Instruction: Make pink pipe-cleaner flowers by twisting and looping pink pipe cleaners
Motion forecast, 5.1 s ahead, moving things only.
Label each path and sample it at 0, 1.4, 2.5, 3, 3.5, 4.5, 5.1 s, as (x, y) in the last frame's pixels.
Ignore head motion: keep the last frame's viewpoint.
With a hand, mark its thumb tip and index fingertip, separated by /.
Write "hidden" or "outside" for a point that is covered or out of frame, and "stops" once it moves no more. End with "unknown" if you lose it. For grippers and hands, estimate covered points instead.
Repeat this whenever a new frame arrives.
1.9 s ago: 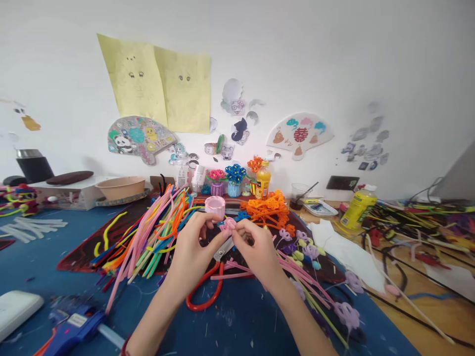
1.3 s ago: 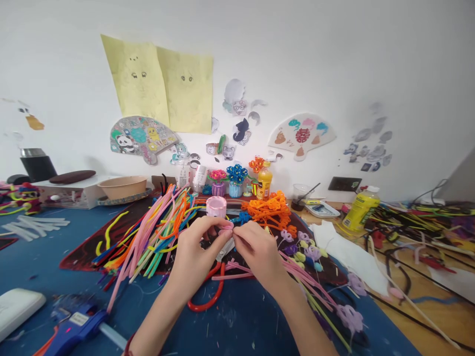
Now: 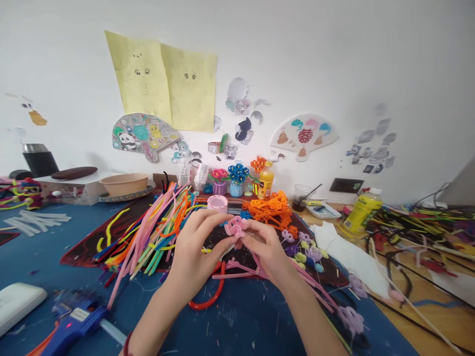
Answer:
pink pipe-cleaner flower: (235, 227) (237, 236) (234, 229) (234, 236) (234, 238) (228, 228) (234, 232)
left hand: (233, 235)/(233, 220) (226, 237)/(236, 245) (231, 233)/(231, 236) (234, 241)/(239, 240) (233, 239)/(237, 240) (230, 234)/(225, 221) (237, 241)/(231, 234)
right hand: (237, 233)/(233, 235) (239, 237)/(235, 247) (233, 235)/(234, 239) (234, 240)/(240, 249) (230, 247)/(239, 249) (237, 236)/(234, 218) (237, 237)/(229, 228)

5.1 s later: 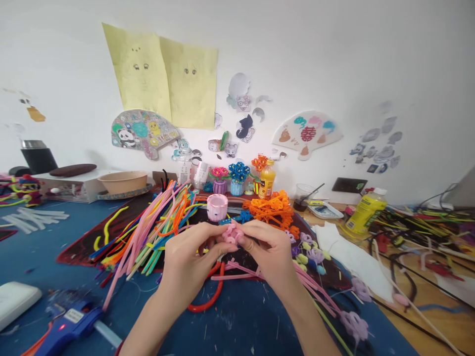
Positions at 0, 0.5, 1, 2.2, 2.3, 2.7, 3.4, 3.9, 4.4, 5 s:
pink pipe-cleaner flower: (233, 233) (236, 244) (236, 245) (236, 234) (236, 234) (236, 235) (235, 241) (230, 226) (240, 237) (241, 243)
left hand: (236, 242)/(230, 235) (237, 245)/(234, 254) (229, 242)/(235, 252) (232, 244)/(240, 234) (231, 243)/(238, 236) (230, 238)/(233, 240) (230, 240)/(235, 240) (228, 235)/(224, 225) (232, 238)/(231, 228) (235, 241)/(235, 237)
right hand: (236, 238)/(229, 228) (234, 242)/(237, 250) (232, 242)/(241, 254) (239, 236)/(228, 219) (238, 236)/(228, 221) (237, 241)/(228, 229) (242, 236)/(226, 233) (228, 241)/(230, 212) (236, 235)/(226, 251) (236, 246)/(237, 261)

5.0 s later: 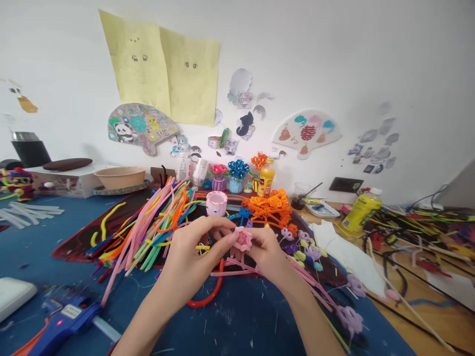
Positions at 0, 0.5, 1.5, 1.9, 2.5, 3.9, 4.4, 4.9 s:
pink pipe-cleaner flower: (242, 239) (245, 247) (242, 236) (238, 229) (247, 242) (248, 239) (244, 231) (239, 231)
left hand: (236, 238)/(236, 233) (243, 254)/(238, 246) (234, 242)/(240, 238) (231, 235)/(230, 224) (241, 246)/(238, 240) (236, 238)/(236, 242) (236, 240)/(237, 241) (230, 237)/(229, 236)
right hand: (236, 243)/(238, 258) (232, 254)/(243, 266) (235, 240)/(236, 250) (239, 231)/(235, 240) (239, 244)/(247, 255) (238, 243)/(245, 254) (248, 231)/(242, 244) (249, 240)/(239, 237)

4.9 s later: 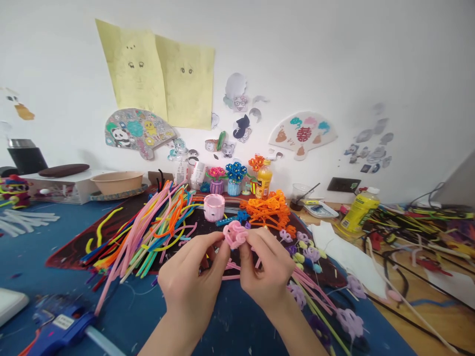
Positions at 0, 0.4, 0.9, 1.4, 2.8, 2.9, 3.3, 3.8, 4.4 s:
pink pipe-cleaner flower: (235, 234) (235, 234) (234, 234) (237, 234) (245, 244) (247, 247) (248, 259) (235, 238) (240, 241)
left hand: (225, 240)/(224, 239) (225, 240)/(225, 237) (225, 239)/(226, 235) (225, 243)/(231, 240) (227, 246)/(237, 242) (229, 248)/(238, 242) (242, 266)/(243, 268) (227, 245)/(226, 249) (229, 244)/(231, 249)
right hand: (245, 244)/(234, 240) (244, 243)/(233, 240) (244, 244)/(234, 241) (246, 243)/(233, 244) (239, 248)/(241, 256) (239, 251)/(243, 259) (236, 258)/(240, 270) (235, 244)/(227, 248) (238, 241)/(232, 255)

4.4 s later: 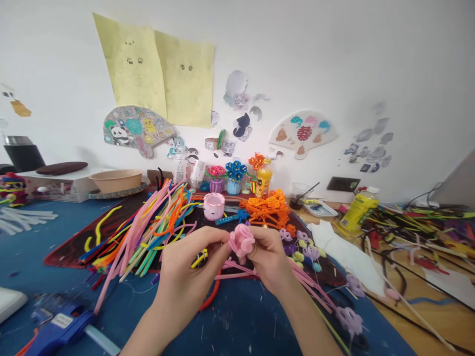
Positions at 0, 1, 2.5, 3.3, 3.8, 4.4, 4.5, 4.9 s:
pink pipe-cleaner flower: (241, 240) (231, 231) (228, 225) (234, 239) (234, 238) (229, 244) (229, 249) (226, 228)
left hand: (230, 243)/(231, 248) (226, 240)/(225, 247) (222, 234)/(227, 236) (221, 237)/(228, 239) (223, 236)/(228, 238) (222, 236)/(226, 240) (223, 237)/(228, 244) (222, 233)/(220, 231)
right hand: (239, 240)/(232, 254) (243, 234)/(238, 237) (239, 229)/(226, 220) (234, 244)/(240, 246) (238, 239)/(240, 241) (240, 239)/(228, 241) (236, 246)/(226, 255) (235, 232)/(232, 237)

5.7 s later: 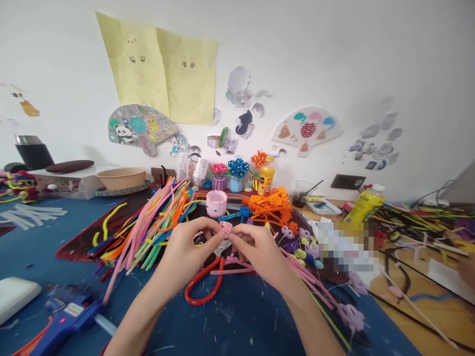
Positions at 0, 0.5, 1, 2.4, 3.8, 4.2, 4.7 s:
pink pipe-cleaner flower: (226, 230) (231, 244) (229, 256) (238, 228) stops
left hand: (227, 230)/(227, 238) (231, 245)/(228, 251) (229, 251)/(224, 257) (234, 226)/(228, 241) (233, 232)/(229, 242) (234, 232)/(228, 242) (232, 234)/(223, 246)
right hand: (225, 234)/(224, 244) (235, 253)/(238, 258) (235, 265)/(236, 268) (246, 236)/(245, 241) (241, 230)/(239, 237) stops

